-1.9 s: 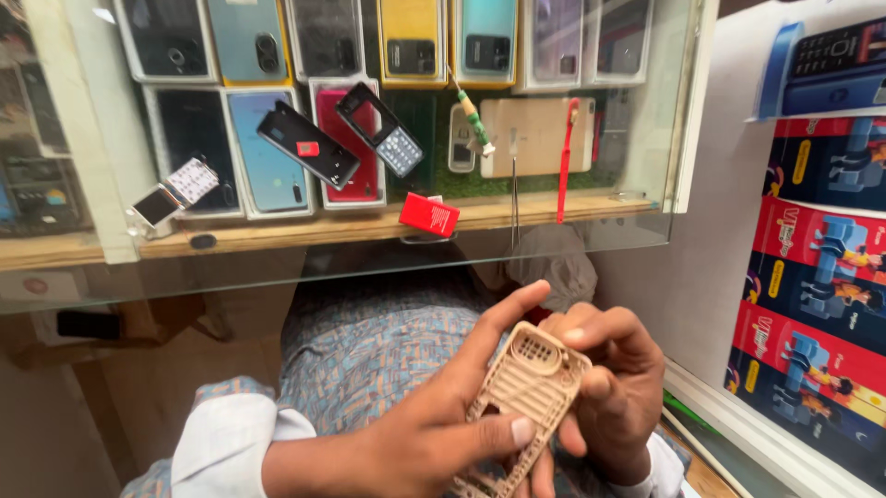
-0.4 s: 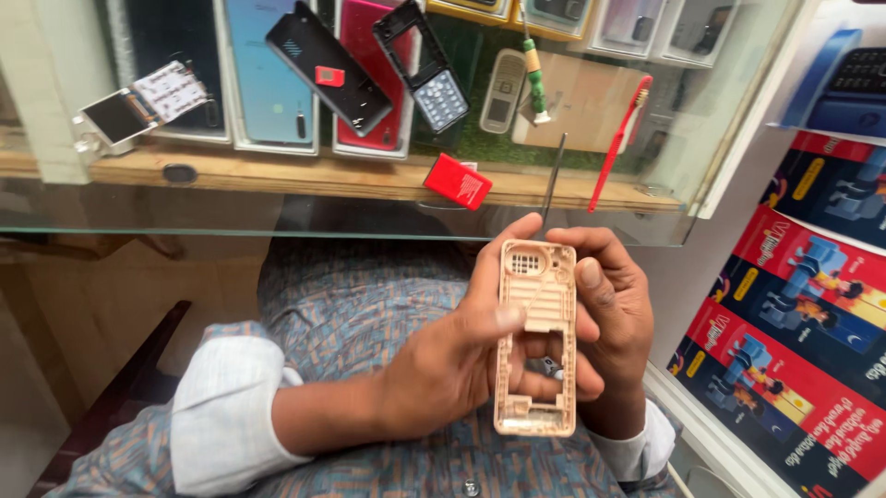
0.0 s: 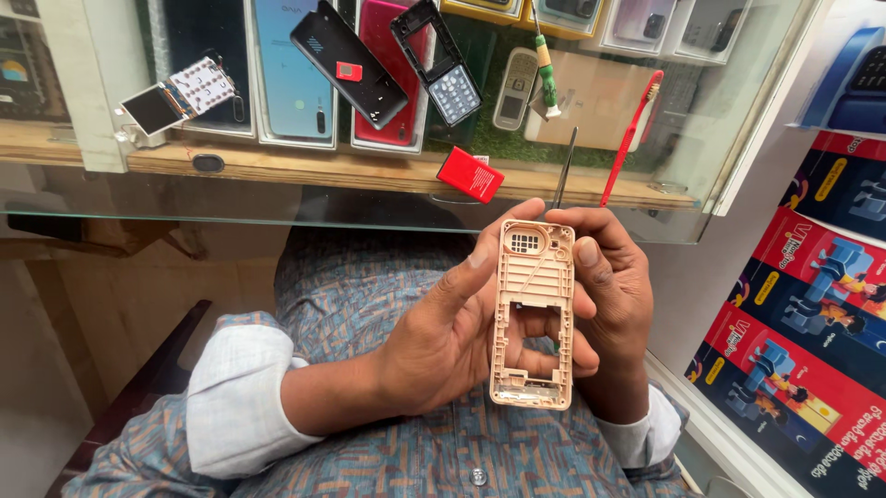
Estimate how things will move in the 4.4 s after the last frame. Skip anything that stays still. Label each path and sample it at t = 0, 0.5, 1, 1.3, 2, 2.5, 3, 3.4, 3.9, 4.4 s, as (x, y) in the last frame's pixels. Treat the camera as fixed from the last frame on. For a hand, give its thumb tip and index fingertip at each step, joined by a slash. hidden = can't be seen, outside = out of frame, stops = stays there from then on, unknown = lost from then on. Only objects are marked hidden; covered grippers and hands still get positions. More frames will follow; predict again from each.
beige plastic phone housing frame: (533, 314) (471, 286) (227, 234) (8, 244) outside outside outside outside (201, 66) outside
left hand: (477, 246)/(547, 202) (488, 275)/(505, 238) (229, 199)/(240, 153) outside/(0, 168) outside outside outside outside (219, 67)/(178, 7) (39, 226)/outside
right hand: (588, 242)/(558, 221) (532, 249)/(533, 239) (382, 167)/(379, 145) outside outside outside outside outside (270, 133)/(290, 139) outside

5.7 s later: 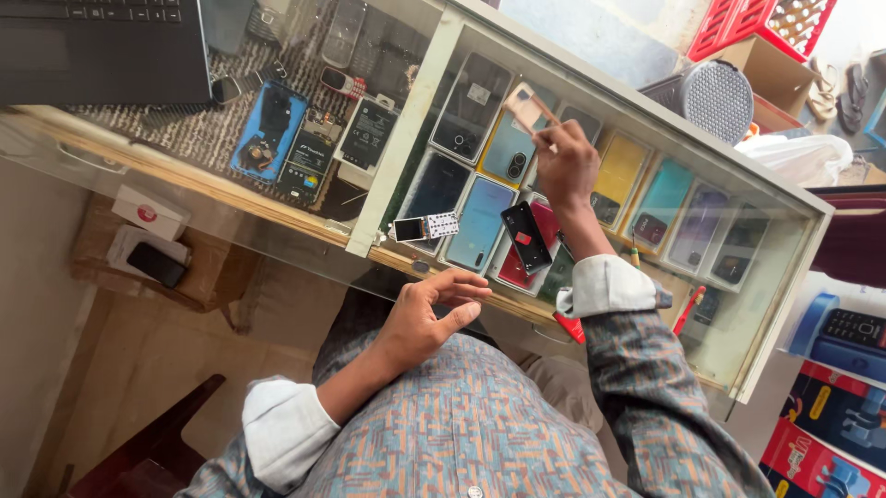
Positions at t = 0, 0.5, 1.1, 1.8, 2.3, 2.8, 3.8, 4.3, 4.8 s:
beige plastic phone housing frame: (534, 116) (540, 120) (530, 125) (530, 127) (533, 123) (529, 119) (536, 278) (499, 288) (429, 297)
left hand: (475, 309)/(482, 285) (490, 309)/(499, 286) (490, 306)/(498, 282) (494, 309)/(504, 286) (487, 300)/(494, 275) (494, 300)/(501, 275) (518, 265)/(517, 231) (471, 258)/(490, 248) (401, 263)/(427, 249)
right hand: (538, 136)/(542, 134) (539, 142)/(543, 143) (532, 144)/(536, 144) (543, 120)/(550, 118) (549, 122)/(554, 122) (545, 123)/(549, 124) (521, 285)/(512, 298) (532, 270)/(526, 263) (442, 294)/(440, 279)

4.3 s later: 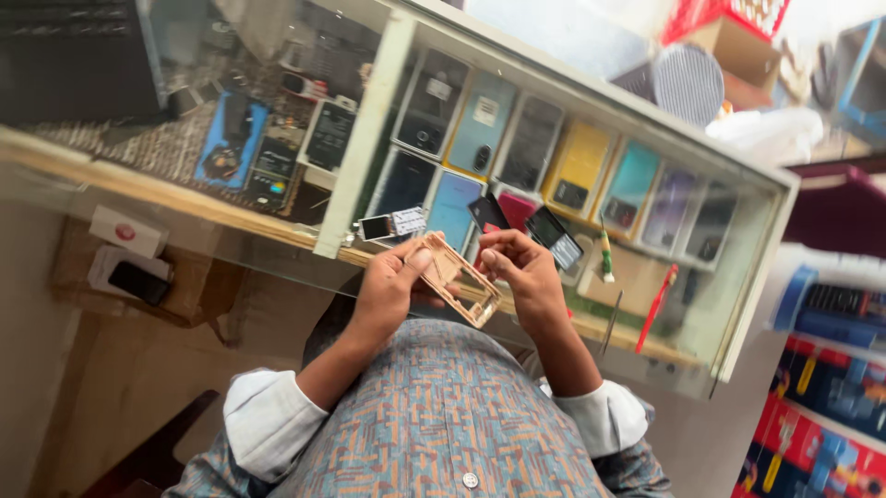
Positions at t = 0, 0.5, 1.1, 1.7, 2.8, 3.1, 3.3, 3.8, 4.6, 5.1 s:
beige plastic phone housing frame: (455, 278) (386, 292) (428, 295) (498, 293) (614, 374) (662, 408) (616, 372) (555, 337) (534, 329) (546, 294)
left hand: (425, 250)/(445, 239) (354, 259)/(381, 244) (412, 249)/(434, 231) (465, 247)/(479, 251) outside (671, 394)/(670, 377) (608, 333)/(597, 336) (536, 298)/(538, 295) (515, 282)/(518, 272) (518, 276)/(528, 255)
right hand: (490, 258)/(485, 252) (397, 287)/(396, 272) (445, 294)/(453, 272) (514, 292)/(518, 275) (748, 484)/(785, 482) (672, 414)/(703, 410) (632, 376)/(650, 366) (568, 344)/(581, 321) (561, 346)/(527, 332) (542, 330)/(581, 282)

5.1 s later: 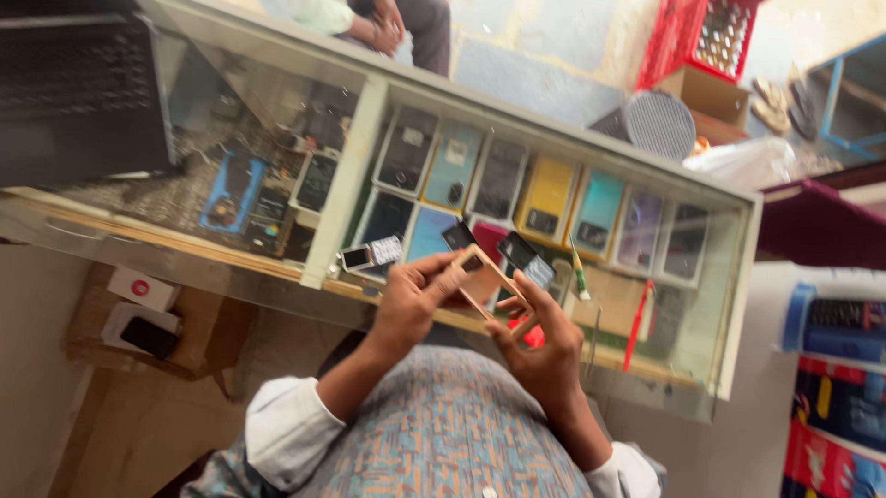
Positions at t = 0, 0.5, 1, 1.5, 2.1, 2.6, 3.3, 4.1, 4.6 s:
beige plastic phone housing frame: (489, 288) (496, 293) (472, 297) (346, 330) (346, 325) (341, 332) (306, 347) (317, 270) (365, 230)
left hand: (460, 271)/(473, 255) (453, 257)/(477, 252) (443, 282)/(438, 254) (320, 295)/(356, 287) (301, 290)/(349, 287) (286, 301)/(338, 286) (248, 322)/(296, 305) (336, 262)/(339, 257) (377, 248)/(366, 226)
right hand: (490, 322)/(519, 274) (538, 299)/(508, 289) (489, 309)/(487, 287) (452, 399)/(420, 369) (464, 437)/(416, 405) (484, 328)/(495, 327) (400, 271)/(400, 239) (376, 255)/(397, 238) (383, 248)/(393, 241)

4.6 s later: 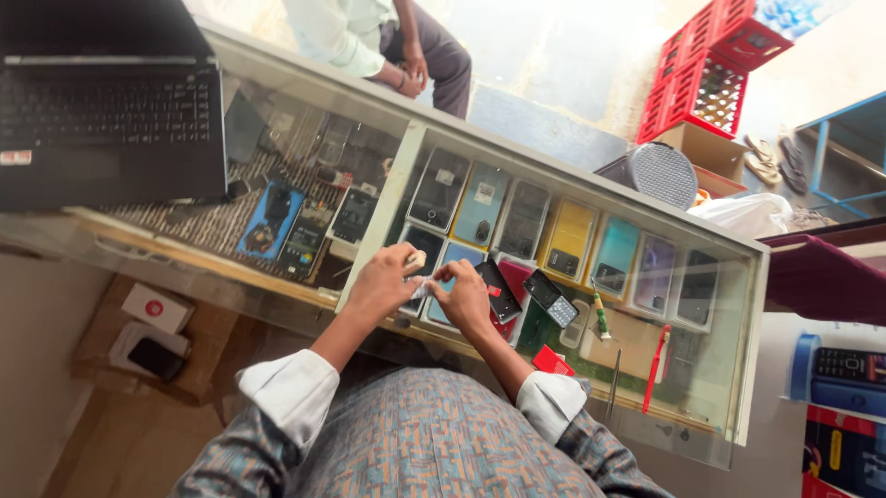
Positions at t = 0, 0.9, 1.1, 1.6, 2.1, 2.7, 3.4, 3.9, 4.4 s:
beige plastic phone housing frame: (413, 263) (427, 270) (442, 271) (487, 281) (529, 292) (527, 283) (530, 279) (493, 288) (572, 337)
phone circuit board with screen and white keypad: (424, 286) (430, 299) (453, 299) (521, 304) (566, 314) (574, 319) (574, 318) (623, 322) (624, 332)
left hand: (422, 281)/(413, 260) (439, 291)/(437, 276) (459, 291)/(454, 278) (529, 300)/(518, 274) (578, 311)/(566, 282) (573, 292)/(562, 272) (578, 289)/(567, 269) (494, 253)/(509, 253) (550, 358)/(567, 304)
right hand: (426, 281)/(436, 275) (439, 283)/(444, 288) (461, 284)/(463, 288) (531, 313)/(537, 300) (558, 336)/(598, 320) (575, 334)/(607, 319) (581, 339)/(604, 318) (628, 343)/(648, 320) (635, 353)/(647, 327)

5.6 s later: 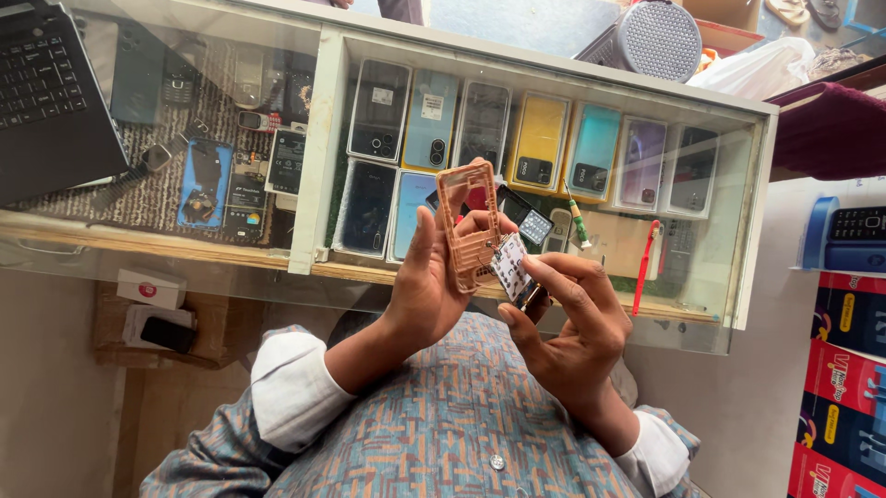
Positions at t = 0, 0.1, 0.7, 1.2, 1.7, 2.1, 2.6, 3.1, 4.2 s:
beige plastic phone housing frame: (471, 227) (469, 230) (505, 253) (517, 267) (520, 270) (525, 272) (525, 279) stops
phone circuit board with screen and white keypad: (518, 275) (518, 272) (523, 267) (534, 273) (537, 277) (540, 281) (546, 284) (557, 281) (541, 290)
left hand: (413, 207)/(486, 185) (410, 208)/(489, 178) (451, 235)/(525, 197) (467, 249)/(543, 218) (477, 253)/(532, 203) (481, 254)/(531, 202) (486, 254)/(536, 210) (494, 255)/(543, 211) (510, 256)/(550, 231)
right hand: (501, 301)/(531, 259) (499, 299)/(530, 256) (502, 290)/(539, 253) (512, 290)/(548, 258) (514, 292)/(548, 261) (517, 300)/(554, 265) (526, 300)/(558, 270) (535, 293)/(560, 272) (519, 304)/(551, 278)

